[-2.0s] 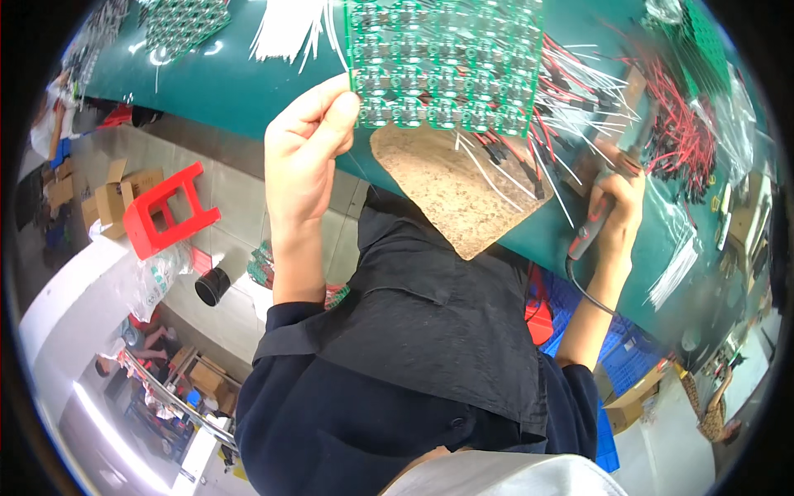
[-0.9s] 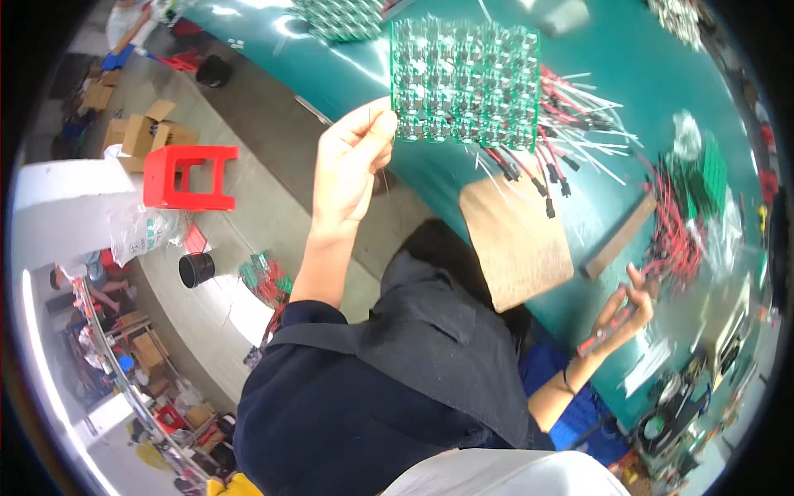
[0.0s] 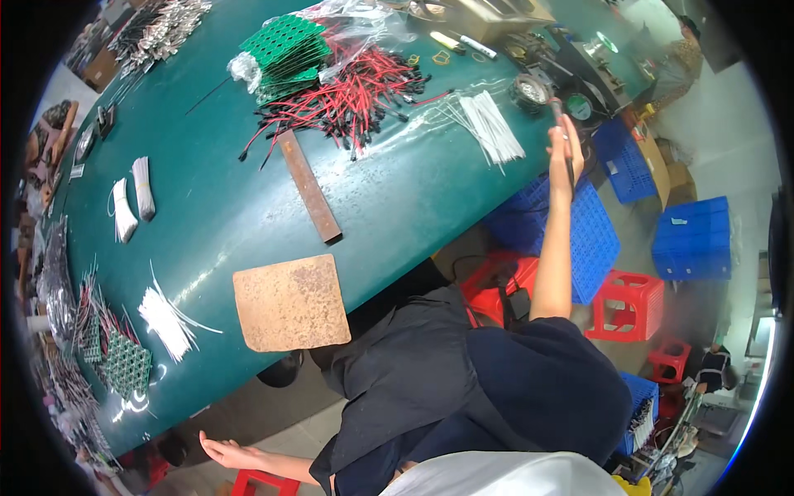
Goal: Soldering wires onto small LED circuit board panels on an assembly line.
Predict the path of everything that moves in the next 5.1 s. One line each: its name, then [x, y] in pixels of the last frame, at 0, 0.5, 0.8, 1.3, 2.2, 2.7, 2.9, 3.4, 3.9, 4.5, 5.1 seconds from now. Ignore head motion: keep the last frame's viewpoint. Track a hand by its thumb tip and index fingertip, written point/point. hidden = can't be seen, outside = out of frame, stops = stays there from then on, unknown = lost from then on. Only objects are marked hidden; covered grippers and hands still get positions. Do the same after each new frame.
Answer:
red and grey soldering iron: [564, 143] hidden hidden hidden [541, 113] [541, 113] [541, 113] [541, 113] [541, 113] hidden hidden
worn brown square board: [292, 304] [292, 304] [292, 304] [292, 304] [293, 306] [220, 290] [164, 193] [167, 162] [162, 168] stops
green panel of round circuit boards: hidden hidden hidden hidden [335, 227] [369, 257] [351, 261] [247, 309] [261, 305] [261, 305] [270, 283]
rusty flat metal bar: [309, 186] [309, 186] [309, 186] [309, 186] [309, 186] [309, 186] [309, 186] [309, 186] [277, 168] [301, 165] [300, 159]
left hand: [206, 437]/[203, 433] [202, 434]/[204, 436] [200, 416]/[202, 419] [207, 410]/[210, 412] [355, 347]/[354, 314] [227, 322]/[230, 306] [173, 221]/[177, 198] [177, 196]/[179, 174] [261, 199]/[251, 176] [292, 164]/[297, 150] [307, 288]/[307, 251]
right hand: [556, 128]/[561, 118] [564, 94]/[559, 84] outside [311, 26]/[299, 20] [385, 235]/[370, 232] [408, 262]/[393, 260] [389, 271]/[364, 268] [256, 292]/[254, 273] [309, 124]/[301, 120] [325, 169]/[312, 140] [387, 123]/[379, 115]

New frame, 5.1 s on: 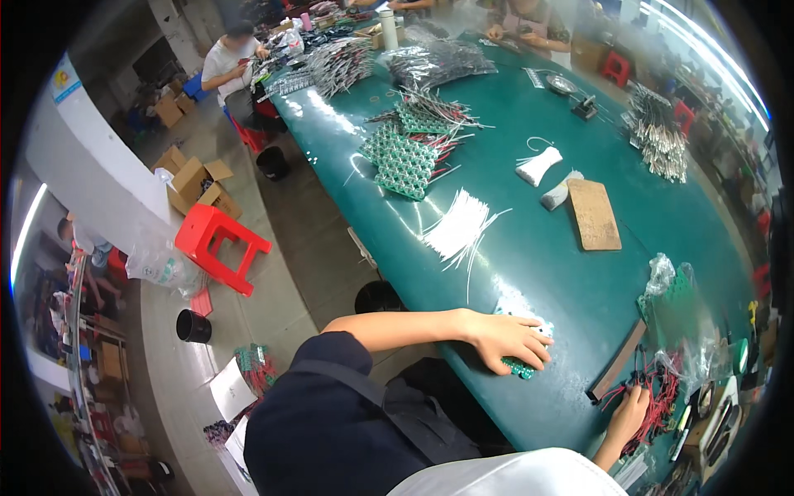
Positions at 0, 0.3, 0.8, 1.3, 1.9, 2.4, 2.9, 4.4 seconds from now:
green panel of round circuit boards: [519, 342] [523, 342] [526, 354] [526, 354] [526, 354] [526, 354] [530, 360] [527, 374]
red-black connector wire: hidden [651, 371] [517, 330] [514, 342] [509, 299] [496, 299] [497, 320] [524, 330]
red-black connector wire: hidden hidden hidden hidden hidden [563, 385] [532, 368] [609, 383]
left hand: [508, 370]/[540, 368] [510, 387]/[541, 386] [526, 343]/[529, 340] [508, 360]/[516, 358] [516, 316]/[515, 308] [505, 317]/[506, 307] [508, 344]/[508, 333] [521, 340]/[521, 335]
right hand: [625, 398]/[631, 390] [647, 381]/[652, 378] [512, 378]/[520, 370] [515, 383]/[515, 380] [636, 394]/[640, 389] [563, 402]/[565, 386] [525, 397]/[535, 375] [591, 399]/[590, 388]

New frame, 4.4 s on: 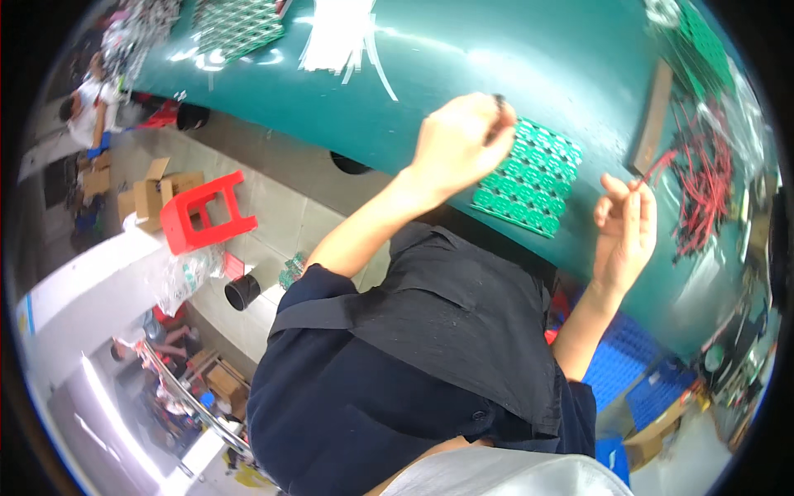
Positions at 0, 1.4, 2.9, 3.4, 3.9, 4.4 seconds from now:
red-black connector wire: [502, 114] [492, 75] stops
red-black connector wire: [655, 169] [486, 118] [504, 116] [521, 96] [512, 82] [501, 83]
left hand: [508, 127]/[503, 121] [515, 131]/[508, 121] [524, 133]/[517, 129] [534, 129]/[513, 113] [533, 132]/[524, 122] [538, 209]/[544, 206]
right hand: [638, 195]/[631, 176] [669, 195]/[670, 159] [665, 255]/[671, 249] [647, 239]/[651, 240] [629, 199]/[625, 207] [541, 211]/[533, 230]

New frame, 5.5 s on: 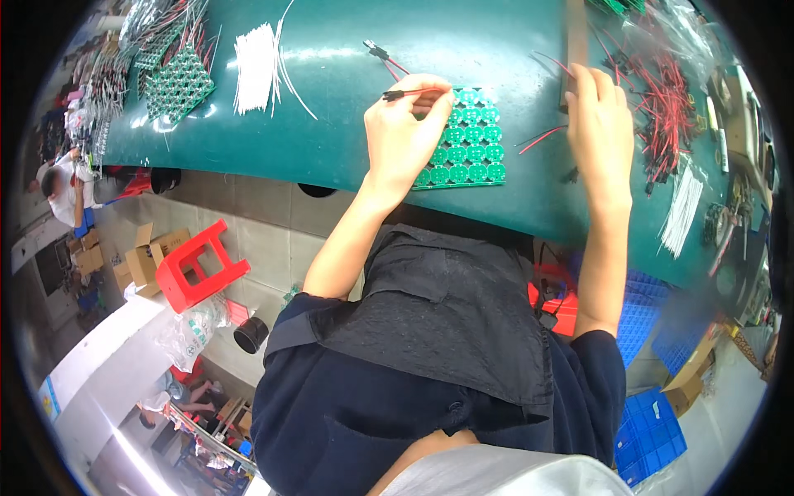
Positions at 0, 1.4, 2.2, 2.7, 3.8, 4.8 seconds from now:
rusty flat metal bar: [577, 43] [578, 71] stops
red-black connector wire: [416, 92] [422, 106] [436, 115] [420, 74] [415, 79] [415, 79]
red-black connector wire: [562, 67] [510, 143] [506, 143] [489, 149] [436, 99] [443, 107]
left hand: [451, 98]/[446, 88] [455, 108]/[449, 99] [455, 109]/[451, 103] [459, 117]/[445, 113] [464, 114]/[459, 104] [460, 113]/[458, 104]
right hand: [565, 89]/[577, 75] [498, 166]/[505, 166] [496, 165]/[506, 165] [485, 175]/[491, 184] [560, 145]/[567, 137] [560, 144]/[566, 138]

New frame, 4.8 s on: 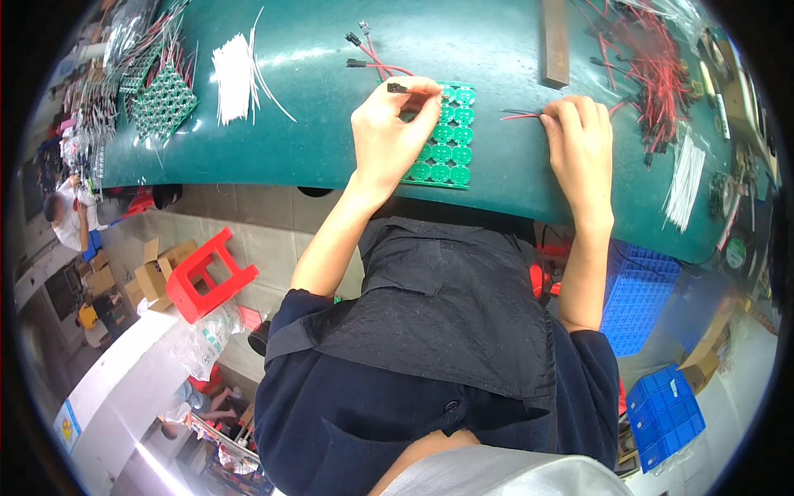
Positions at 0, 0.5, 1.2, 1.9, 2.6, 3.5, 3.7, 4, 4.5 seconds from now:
red-black connector wire: [416, 92] [410, 89] [414, 110] [423, 76] [433, 40] stops
red-black connector wire: [528, 115] [528, 113] [528, 113] [524, 130] [518, 151] [437, 89] [439, 92] [441, 100] [443, 103]
left hand: [436, 97]/[434, 87] [440, 98]/[437, 89] [440, 100]/[437, 90] [446, 96]/[438, 85] [456, 111]/[448, 100] [477, 112]/[472, 99] [468, 101]/[462, 90] stops

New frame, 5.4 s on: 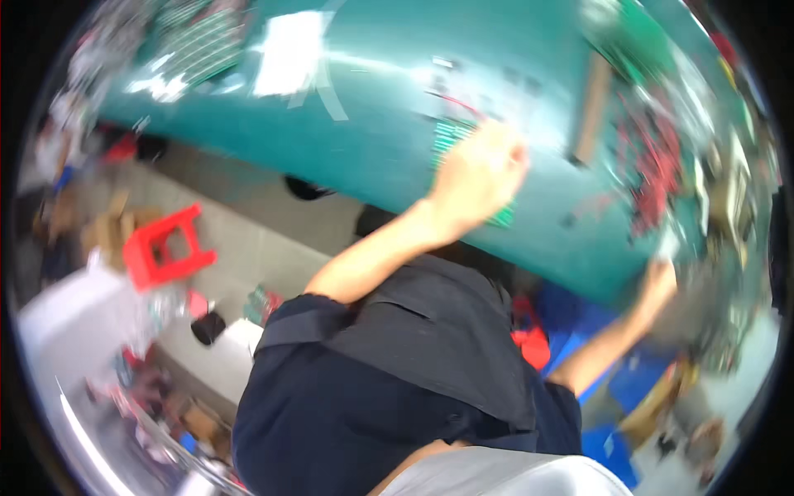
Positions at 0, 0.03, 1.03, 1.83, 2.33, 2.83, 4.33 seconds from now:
small bunch of white wires: hidden hidden [269, 74] [374, 114] [404, 108] [408, 111] [428, 102]
small bunch of grey-white wires: hidden hidden [688, 254] [575, 200] [508, 130] [490, 125] [508, 125]
left hand: [514, 158]/[506, 151] [523, 168]/[514, 159] [274, 59]/[275, 65] [380, 123]/[377, 109] [418, 134]/[415, 120] [417, 135]/[414, 121] [439, 134]/[437, 121]
right hand: [650, 252]/[654, 261] [652, 258]/[655, 268] [676, 259]/[673, 253] [548, 186]/[550, 181] [468, 139]/[472, 132] [453, 135]/[461, 128] [471, 137]/[478, 128]

